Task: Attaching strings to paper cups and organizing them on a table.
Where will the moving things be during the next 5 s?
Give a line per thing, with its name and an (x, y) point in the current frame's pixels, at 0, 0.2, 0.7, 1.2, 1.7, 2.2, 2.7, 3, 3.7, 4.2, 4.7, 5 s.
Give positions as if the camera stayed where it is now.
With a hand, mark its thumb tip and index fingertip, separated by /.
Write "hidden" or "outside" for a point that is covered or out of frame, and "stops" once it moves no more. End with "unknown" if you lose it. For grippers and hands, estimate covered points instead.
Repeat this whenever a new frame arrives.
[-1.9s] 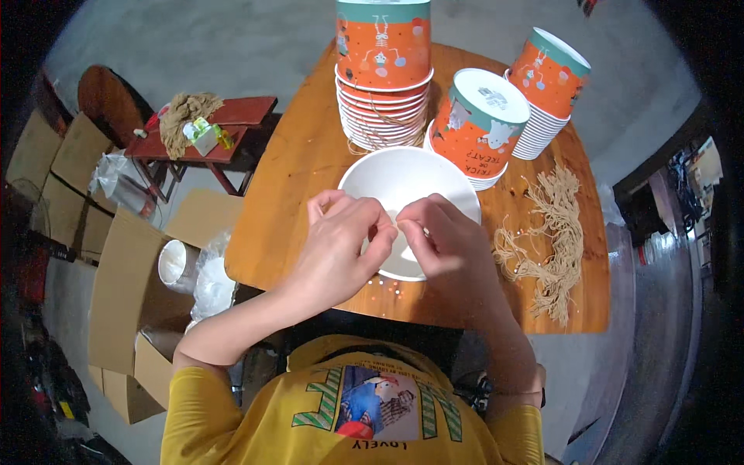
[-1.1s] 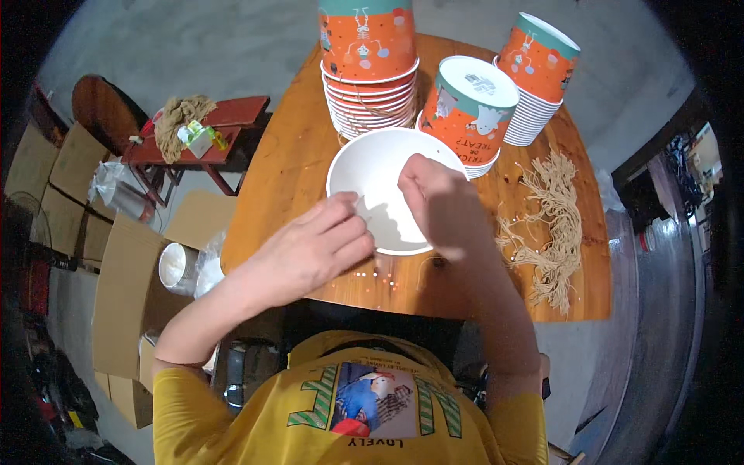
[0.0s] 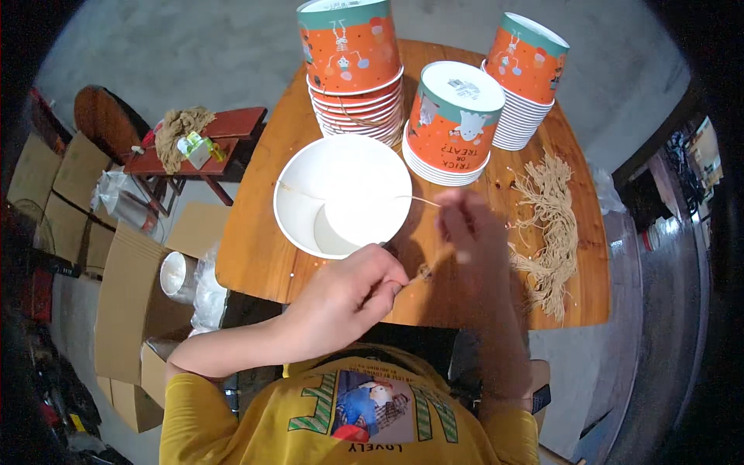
piece of tan twine: (416, 200) (403, 199) (402, 205) (390, 222) (398, 221) (408, 207) (406, 195) (400, 196) (395, 209) (395, 216) (400, 228) (409, 214)
left hand: (392, 290)/(394, 280) (400, 289)/(403, 280) (378, 250)/(373, 231) (378, 284)/(380, 261) (360, 243)/(359, 231) (362, 236)/(374, 210) (368, 226)/(378, 205) (365, 218)/(361, 219) (390, 220)/(394, 221) (390, 214)/(395, 207) (404, 233)/(409, 236) (406, 231)/(411, 239)
right hand: (453, 200)/(444, 195) (441, 247)/(436, 226) (436, 247)/(428, 244) (401, 261)/(392, 257) (404, 251)/(408, 241) (397, 240)/(407, 240) (389, 233)/(396, 229) (389, 235)/(398, 231) (397, 236)/(402, 236) (399, 238)/(402, 240) (399, 215)/(404, 213) (424, 222)/(429, 212)

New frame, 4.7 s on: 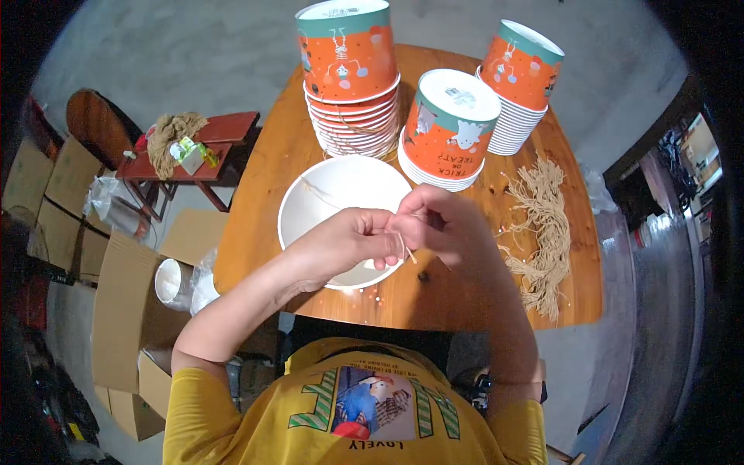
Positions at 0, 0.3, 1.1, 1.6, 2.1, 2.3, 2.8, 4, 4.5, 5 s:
piece of tan twine: (402, 238) (410, 224) (420, 236) (423, 224) (418, 238) (425, 247) (417, 241) (410, 239) (412, 238) (412, 233)
left hand: (406, 243)/(411, 245) (408, 241)/(413, 249) (411, 254)/(413, 251) (413, 237)/(415, 234) (410, 245)/(409, 231) (405, 251)/(412, 237) (403, 244)/(413, 219) (401, 244)/(395, 238) (403, 244)/(405, 216) (409, 244)/(403, 208)
right hand: (401, 225)/(406, 223) (425, 232)/(429, 221) (427, 249)/(434, 246) (412, 259)/(422, 248) (426, 258)/(434, 240) (422, 255)/(431, 240) (417, 250)/(420, 243) (409, 252)/(423, 240) (415, 249)/(428, 237) (424, 246)/(423, 243)

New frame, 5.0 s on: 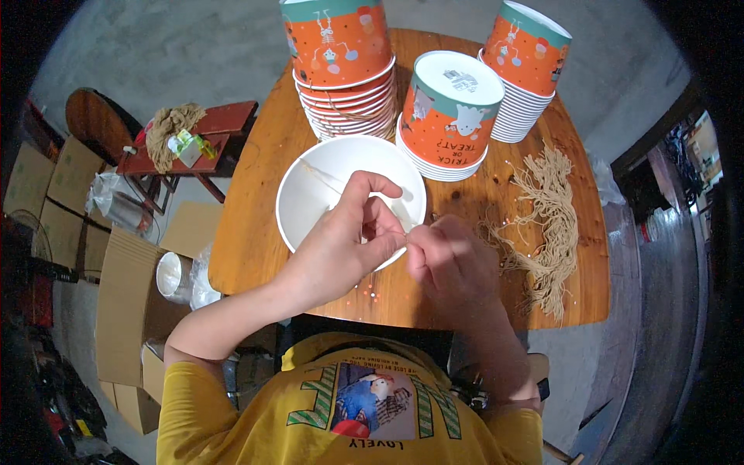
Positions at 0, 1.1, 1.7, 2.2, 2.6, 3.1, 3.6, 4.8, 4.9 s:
orange paper cup with white inside: (349, 202) (349, 202) (349, 202) (349, 202) (349, 202) (349, 202) (349, 202) (349, 202) (366, 202)
piece of tan twine: (405, 228) (406, 243) (414, 245) (417, 246) (413, 240) (414, 245) (414, 241) (420, 235) (413, 222)
left hand: (401, 239)/(395, 200) (393, 244)/(391, 207) (407, 255)/(411, 225) (409, 255)/(398, 251) (397, 244)/(391, 237) (398, 245)/(396, 231) (398, 247)/(400, 232) (404, 252)/(406, 226) (398, 261)/(394, 236)
right hand: (418, 242)/(416, 239) (416, 242)/(420, 241) (422, 243)/(425, 239) (423, 241)/(424, 238) (428, 245)/(431, 240) (425, 254)/(429, 243) (430, 248)/(435, 240) (433, 266)/(439, 250) (444, 265)/(446, 248)

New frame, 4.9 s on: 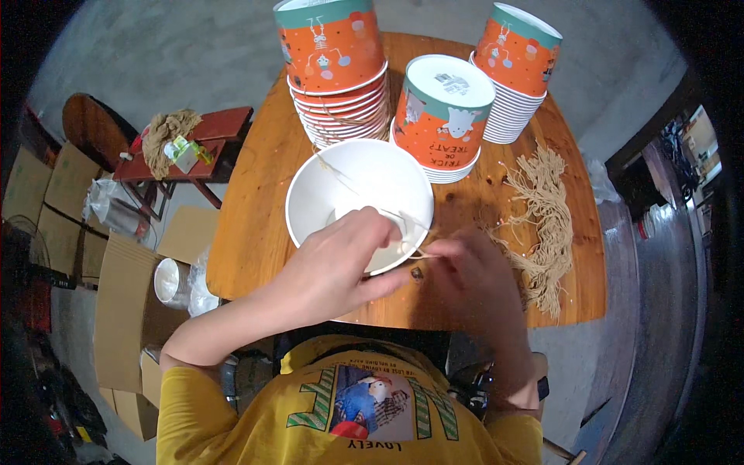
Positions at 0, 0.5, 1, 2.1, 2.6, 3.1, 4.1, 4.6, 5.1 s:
orange paper cup with white inside: (359, 203) (372, 213) (362, 219) outside (319, 19) (327, 37) stops
orange paper cup with white inside: (441, 112) (441, 112) (441, 112) (441, 112) (441, 112) (441, 112) (444, 93) (455, 99) (519, 49)
orange paper cup with white inside: hidden hidden hidden hidden hidden hidden hidden (435, 171) (420, 112)
piece of tan twine: (407, 223) (385, 190) (379, 206) (338, 58) hidden hidden hidden hidden hidden
left hand: (393, 262)/(388, 237) (359, 272)/(348, 263) (356, 271)/(340, 270) (163, 149)/(174, 135) (234, 142)/(246, 140) (264, 162)/(275, 159) (408, 145)/(396, 131) (397, 143)/(381, 128) (390, 110)/(400, 89)
right hand: (438, 265)/(440, 248) (381, 232)/(386, 224) (387, 208)/(393, 205) (375, 18)/(362, 39) (382, 53)/(365, 69) (401, 105)/(406, 95) (455, 95)/(459, 88) (479, 85)/(484, 79) (607, 116)/(625, 108)

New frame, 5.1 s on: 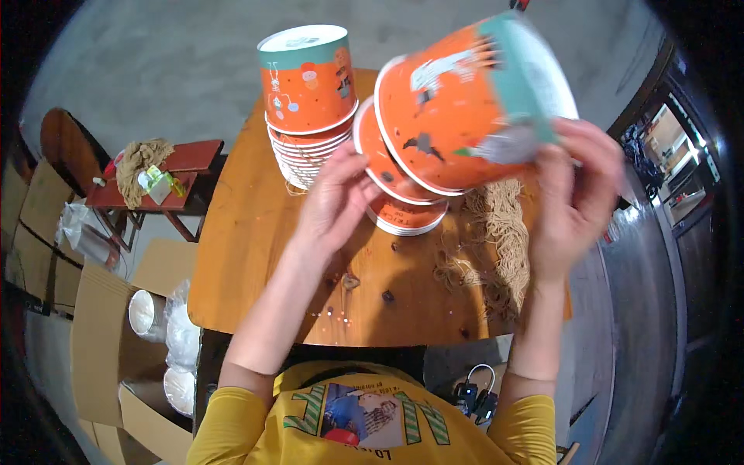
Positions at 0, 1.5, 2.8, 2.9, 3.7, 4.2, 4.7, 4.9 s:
orange paper cup with white inside: (471, 107) (352, 190) (385, 209) stops
orange paper cup with white inside: (389, 157) (187, 233) (249, 225) stops
piece of tan twine: hidden hidden (500, 185) (487, 188) (426, 287) (302, 298) (287, 296) (282, 293)
left hand: (364, 153)/(372, 132) (194, 290)/(179, 269) (268, 279)/(271, 260) (276, 276)/(279, 253) (325, 313)/(325, 290) (291, 305)/(288, 293) (275, 306)/(274, 286) (272, 306)/(271, 286)
right hand: (546, 150)/(562, 142) (401, 242)/(398, 229) (507, 176)/(498, 182) (503, 163)/(497, 170) (322, 300)/(321, 294) (313, 302)/(314, 302) (295, 300)/(294, 296) (288, 301)/(290, 299)

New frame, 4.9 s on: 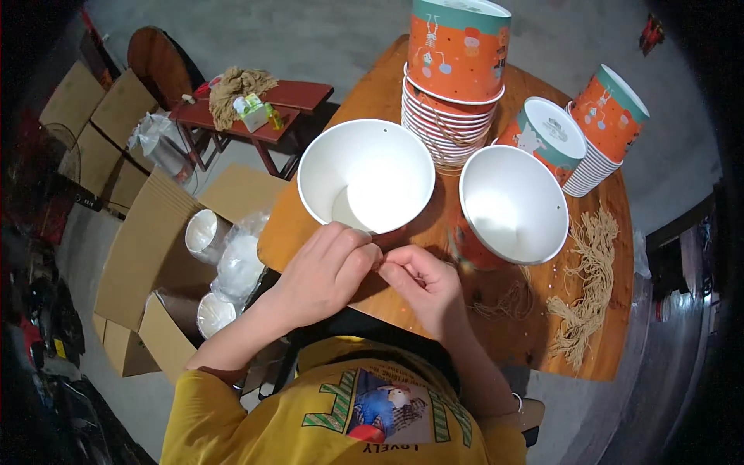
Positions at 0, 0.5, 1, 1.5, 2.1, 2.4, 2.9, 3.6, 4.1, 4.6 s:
orange paper cup with white inside: (366, 178) (359, 179) (359, 188) (361, 190) (347, 184) (369, 190) stops
piece of tan twine: (381, 262) (395, 257) (398, 231) (399, 235) (412, 217) (416, 215) (425, 234) (430, 220) (397, 239) (426, 240)
left hand: (365, 272)/(376, 251) (331, 240)/(343, 223) (351, 244)/(393, 209) (373, 247)/(400, 221) (393, 209)/(387, 208) (397, 184)/(396, 191) (420, 211)/(425, 217) (422, 236)/(421, 243) (423, 230)/(429, 234) (414, 249)/(424, 231)
right hand: (384, 271)/(387, 270) (396, 266)/(404, 266) (399, 245)/(409, 243) (402, 241)/(412, 241) (416, 237)/(424, 232) (428, 244)/(437, 238) (436, 246)/(442, 246) (440, 206)/(447, 198) (413, 250)/(423, 244) (430, 248)/(442, 236)

